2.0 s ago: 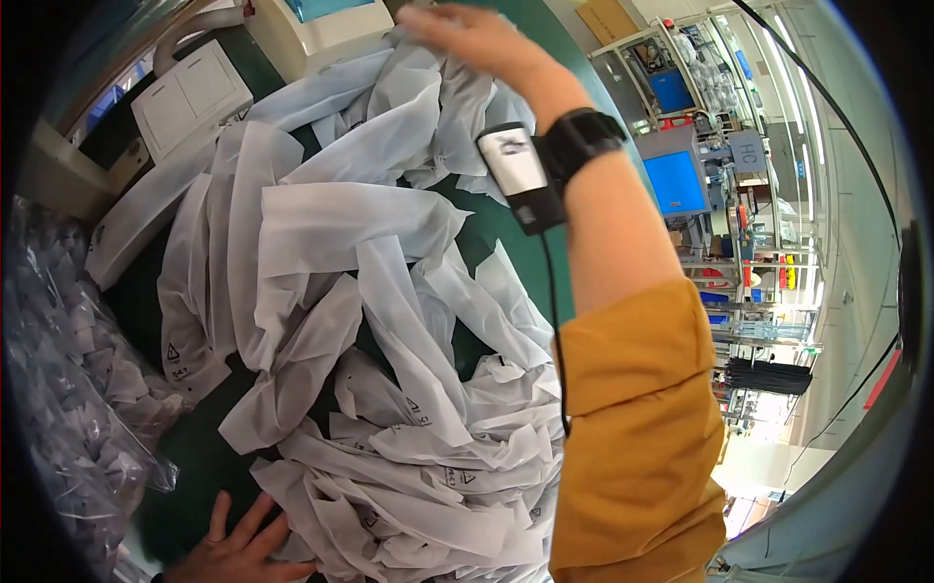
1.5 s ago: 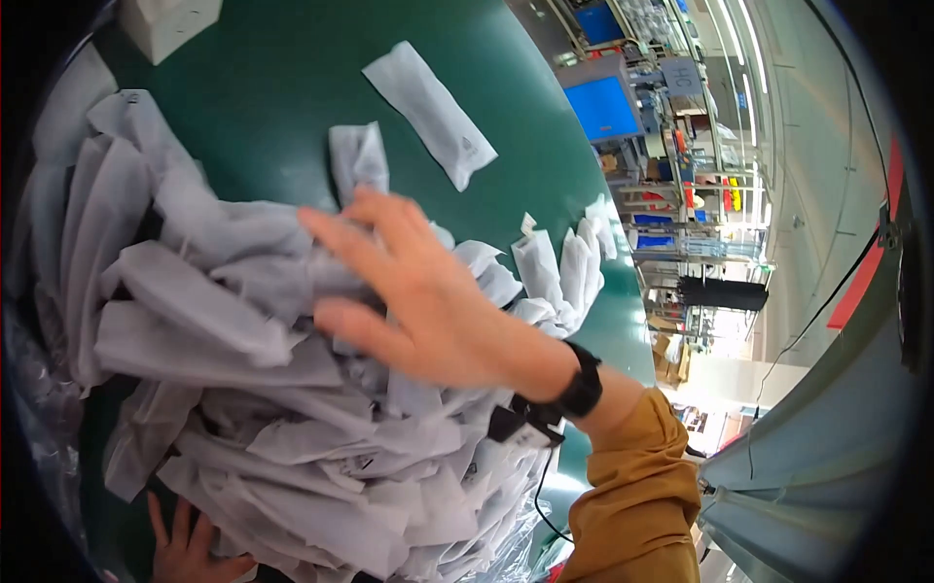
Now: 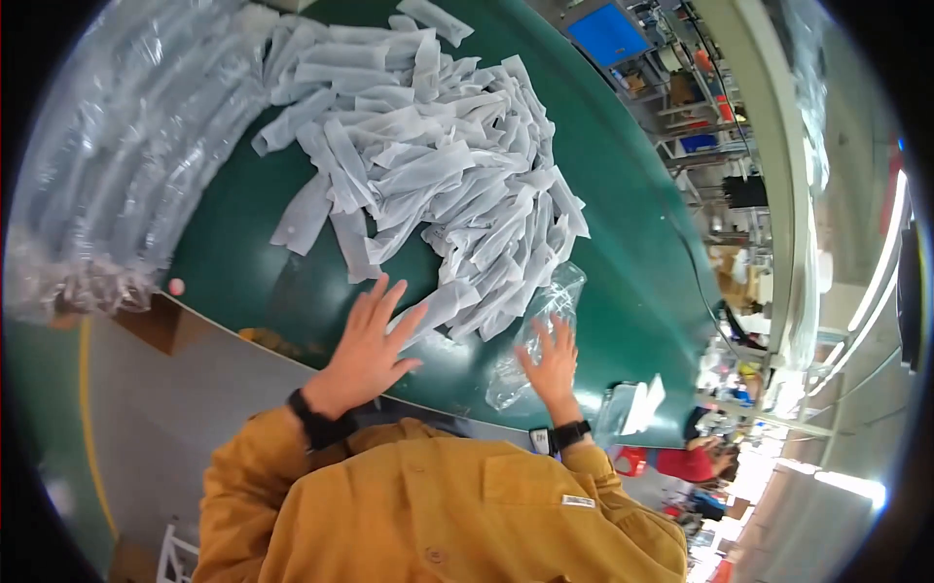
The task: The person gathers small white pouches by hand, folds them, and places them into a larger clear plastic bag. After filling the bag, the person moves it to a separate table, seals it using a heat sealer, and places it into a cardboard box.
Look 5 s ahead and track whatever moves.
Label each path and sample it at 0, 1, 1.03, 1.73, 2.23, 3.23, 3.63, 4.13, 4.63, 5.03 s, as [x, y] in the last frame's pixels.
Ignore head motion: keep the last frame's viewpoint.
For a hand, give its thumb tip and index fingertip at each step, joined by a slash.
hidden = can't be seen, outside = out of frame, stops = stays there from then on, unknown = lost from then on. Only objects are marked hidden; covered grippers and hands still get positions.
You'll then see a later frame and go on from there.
clear plastic bag: [534, 335] [579, 353] stops
bundle of white pouches: [435, 309] [456, 331] [452, 330] [436, 408] [425, 379] [426, 379] [436, 379] [447, 383] [451, 392] [448, 382]
left hand: [410, 362]/[423, 307] [451, 355]/[456, 341] [446, 350]/[450, 338] [447, 423]/[449, 384] [406, 402]/[406, 377] [402, 378]/[419, 371] [402, 381]/[421, 367] [413, 388]/[434, 373] [417, 390]/[451, 370] [411, 392]/[449, 366]
right hand: [526, 342]/[543, 315] [455, 377]/[440, 369] [448, 375]/[436, 366] [461, 410]/[457, 405] [465, 295]/[462, 292] [431, 370]/[436, 353] [446, 336]/[454, 324] [505, 297]/[517, 299] [475, 372]/[481, 365] [494, 351]/[502, 345]

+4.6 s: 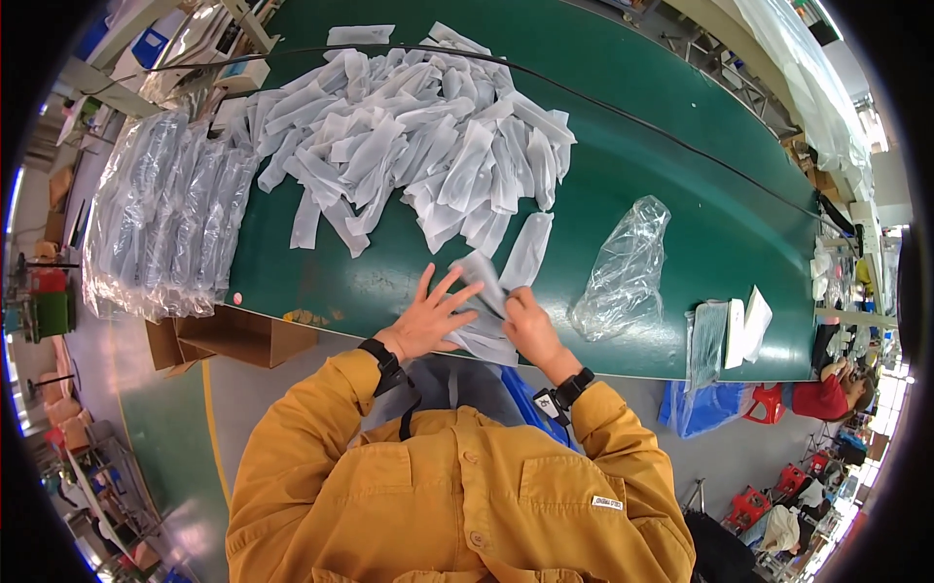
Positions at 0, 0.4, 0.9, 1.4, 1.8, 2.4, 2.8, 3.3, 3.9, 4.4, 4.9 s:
clear plastic bag: [625, 273] [625, 273] [625, 273] [625, 273] [625, 273] [648, 263] [657, 274] [632, 286] [645, 284] [654, 282] [663, 272]
bundle of white pouches: [482, 338] [484, 330] [498, 325] [489, 310] [557, 322] [637, 291] [657, 260] [647, 263] [654, 270] [661, 257] [681, 256]
left hand: [451, 343]/[473, 315] [452, 347]/[477, 313] [472, 337]/[498, 301] [470, 332]/[492, 289] [532, 314]/[542, 287] [623, 325]/[646, 331] [605, 332]/[621, 337] [650, 338]/[668, 303] [628, 318]/[633, 300] [621, 341]/[626, 339] [577, 221]/[584, 194]
right hand: [509, 315]/[510, 305] [528, 290]/[536, 282] [527, 313]/[532, 304] [483, 332]/[498, 282] [544, 352]/[578, 309] [627, 295]/[622, 287] [637, 262]/[657, 262] [621, 262]/[654, 264] [626, 273]/[669, 269] [637, 262]/[674, 257] [647, 302]/[671, 285]

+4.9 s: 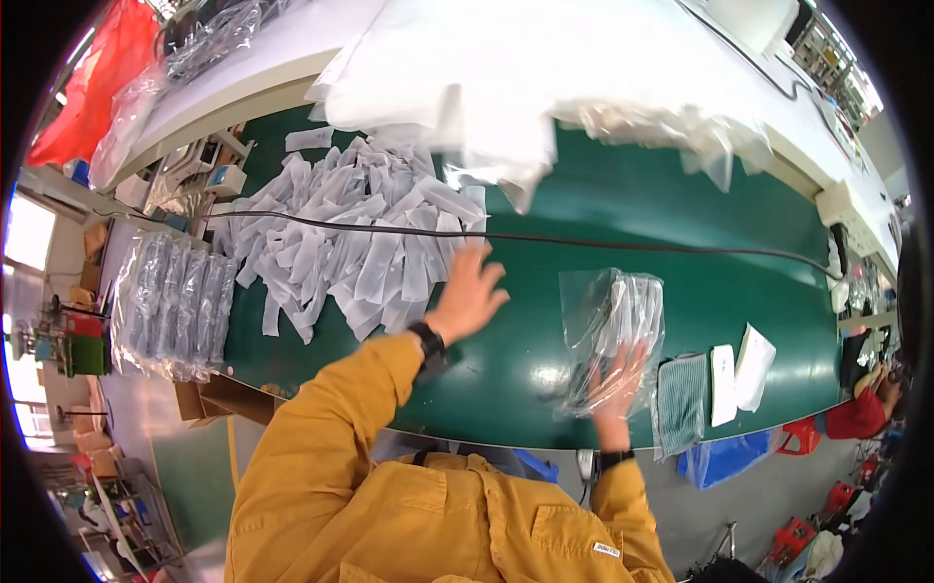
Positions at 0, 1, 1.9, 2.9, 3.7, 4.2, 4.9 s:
bundle of white pouches: hidden [452, 339] [461, 403] [461, 402] [471, 399] [472, 402] [473, 393]
small white pouch: hidden [477, 283] [469, 283] [469, 283] [473, 302] [453, 349] [466, 377]
left hand: [501, 296]/[501, 269] [431, 375]/[451, 353] [437, 413]/[438, 402] [439, 415]/[443, 395] [447, 418]/[455, 392] stops
right hand: [601, 368]/[627, 346] [485, 294]/[484, 282] [488, 358]/[485, 351] [445, 326]/[435, 321] [515, 293]/[511, 285] [476, 337]/[469, 336] [490, 350]/[484, 345]

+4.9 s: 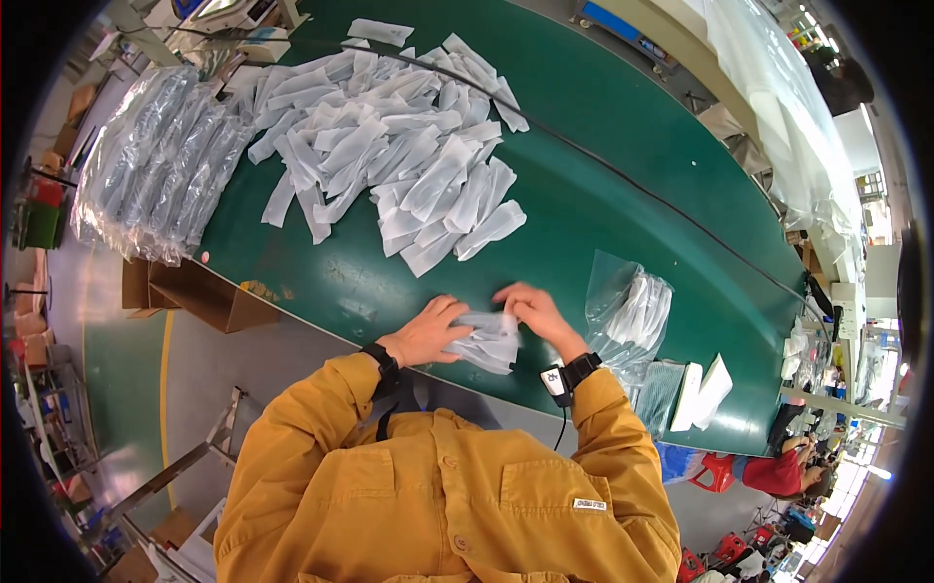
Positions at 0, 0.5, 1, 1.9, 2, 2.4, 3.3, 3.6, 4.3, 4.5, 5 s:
clear plastic bag: [628, 313] [628, 313] [628, 313] [628, 313] [628, 313] [628, 313] [611, 314] [616, 308] [620, 294] stops
bundle of white pouches: [483, 340] [484, 338] [484, 341] [476, 315] [478, 313] [594, 438] [597, 286] [605, 282] [605, 267] stops
bundle of white pouches: hidden hidden hidden hidden hidden hidden hidden hidden [475, 236] [461, 294] [486, 315]
small white pouch: [490, 230] [504, 217] [503, 267] hidden hidden hidden hidden hidden hidden hidden hidden
small white pouch: hidden hidden hidden hidden hidden hidden hidden hidden [498, 190] [503, 187] [516, 270]
left hand: [454, 357]/[468, 329] [457, 357]/[473, 313] [455, 357]/[474, 319] [466, 302]/[475, 290] [475, 290]/[484, 282] [567, 376]/[574, 362] [577, 373]/[578, 369] [574, 362]/[572, 356] [463, 239]/[462, 230] [458, 286]/[459, 278] [466, 317]/[483, 298]
right hand: [513, 301]/[506, 295] [531, 221]/[521, 216] [519, 287]/[532, 278] [461, 332]/[485, 290] [468, 332]/[496, 292] [557, 447]/[595, 418] [568, 296]/[609, 291] [578, 300]/[619, 290] [529, 276]/[532, 244] [489, 230]/[478, 213] [549, 298]/[549, 293]

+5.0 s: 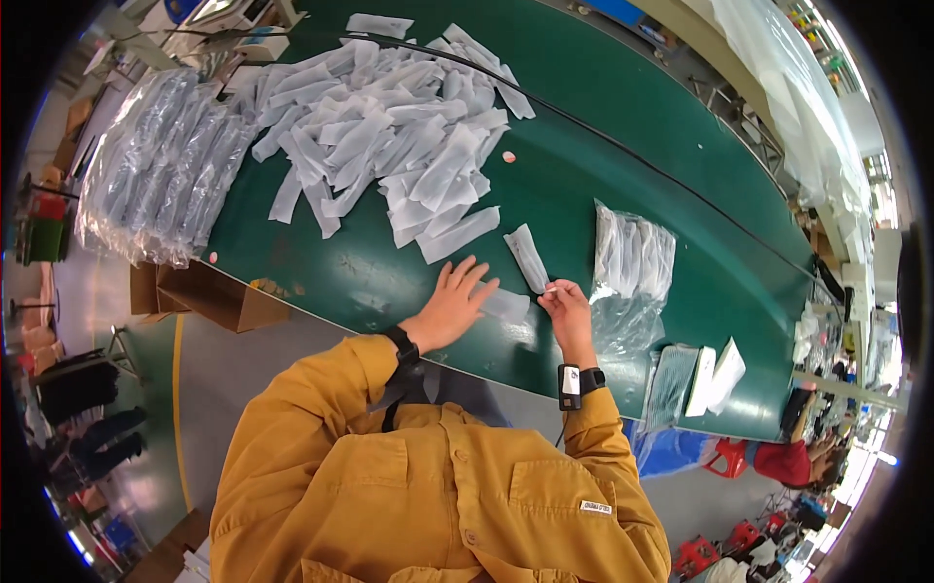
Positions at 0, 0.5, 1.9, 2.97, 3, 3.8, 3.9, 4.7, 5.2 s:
bundle of white pouches: [499, 305] [495, 331] [477, 350] [466, 323] [466, 323] [468, 324] [467, 321] [454, 296] [488, 342]
left hand: [479, 307]/[495, 288] [466, 326]/[473, 321] [443, 354]/[459, 332] [437, 346]/[452, 312] [437, 347]/[453, 313] [437, 347]/[459, 297] [434, 341]/[459, 290] [449, 300]/[455, 264] [488, 302]/[504, 287]
right hand: [561, 285]/[561, 280] [537, 286]/[555, 271] [501, 308]/[502, 287] [461, 236]/[471, 230] [453, 212]/[468, 209] [490, 281]/[497, 281] [488, 292]/[497, 292] [451, 325]/[460, 274] [493, 372]/[506, 332]

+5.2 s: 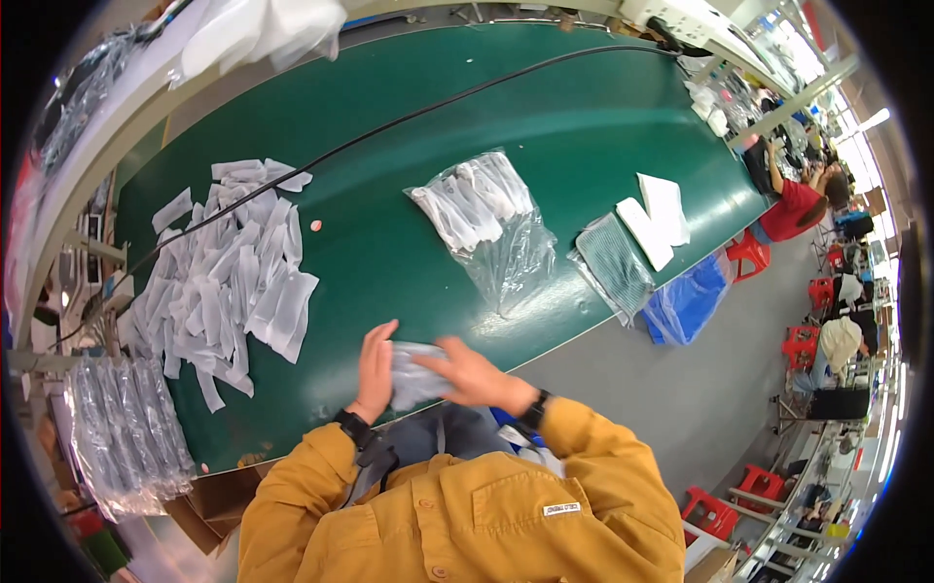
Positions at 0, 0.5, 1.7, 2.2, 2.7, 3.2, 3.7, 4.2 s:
bundle of white pouches: [416, 375] [530, 281] [495, 240] hidden hidden hidden hidden hidden
bundle of white pouches: [283, 312] [283, 312] [283, 312] [293, 314] [289, 303] [274, 357] [277, 360] [266, 382]
small white pouch: hidden hidden hidden hidden hidden [351, 355] [360, 383] [364, 387]
left hand: [388, 346]/[391, 324] [515, 286]/[514, 279] [497, 301]/[497, 288] [278, 333]/[266, 340] [297, 362]/[296, 362] [303, 379]/[283, 358] [321, 370]/[304, 357] [363, 407]/[354, 394]
right hand: [444, 392]/[419, 356] [523, 309]/[545, 272] [487, 236]/[494, 238] [447, 237]/[445, 231] [305, 340]/[294, 331] [349, 315]/[346, 321] [378, 363]/[357, 357] [366, 385]/[347, 367]

